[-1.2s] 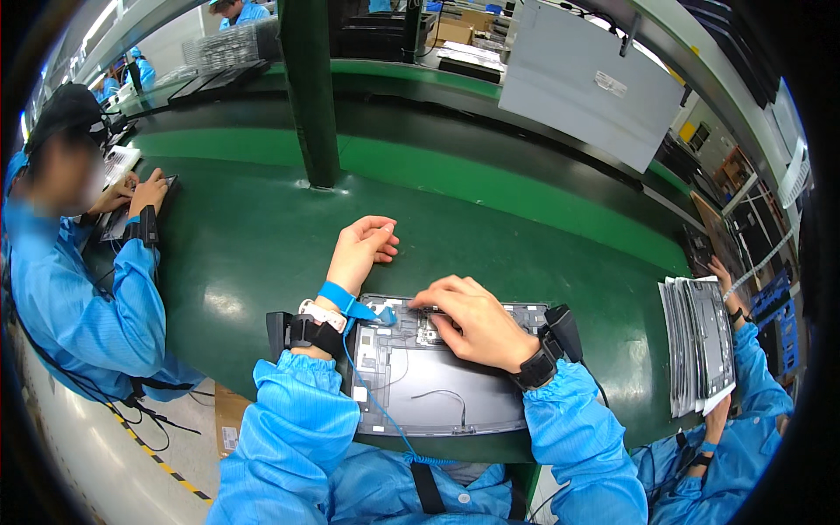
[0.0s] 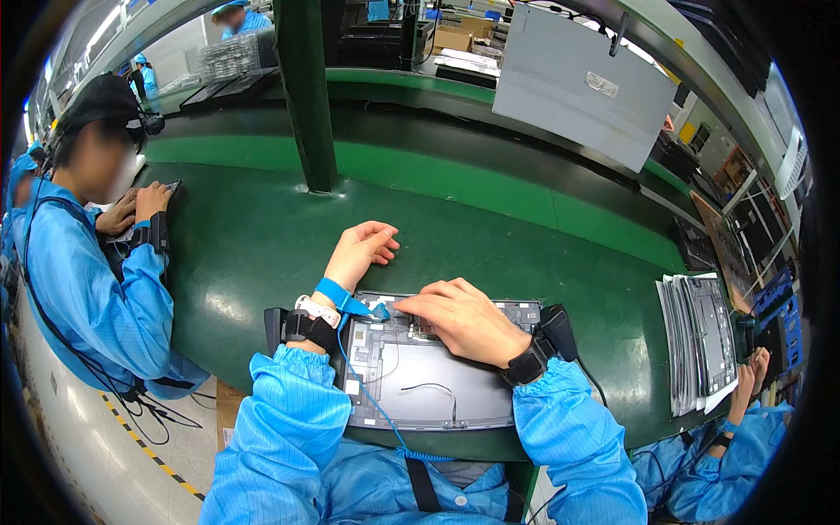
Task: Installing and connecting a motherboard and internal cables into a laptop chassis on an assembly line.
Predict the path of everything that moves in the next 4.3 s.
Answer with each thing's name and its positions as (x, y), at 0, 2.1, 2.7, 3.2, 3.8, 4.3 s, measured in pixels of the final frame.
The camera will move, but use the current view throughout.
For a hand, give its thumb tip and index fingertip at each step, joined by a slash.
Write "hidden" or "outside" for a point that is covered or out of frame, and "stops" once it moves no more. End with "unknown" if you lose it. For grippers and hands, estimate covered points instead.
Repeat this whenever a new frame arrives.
gray laptop chassis with cables: (442, 364) (442, 364) (442, 364) (442, 364) (460, 358) (482, 179)
right hand: (430, 323)/(400, 303) (428, 328)/(415, 318) (429, 326)/(413, 316) (558, 330)/(558, 301) (558, 357)/(541, 363) (546, 199)/(536, 197)

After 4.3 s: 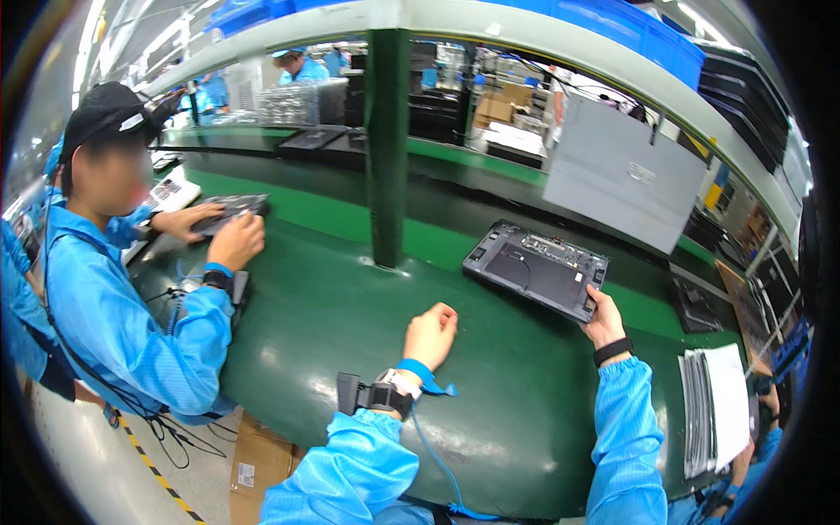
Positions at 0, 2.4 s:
gray laptop chassis with cables: (535, 269) (458, 225)
right hand: (588, 285)/(579, 283) (659, 310)/(660, 312)

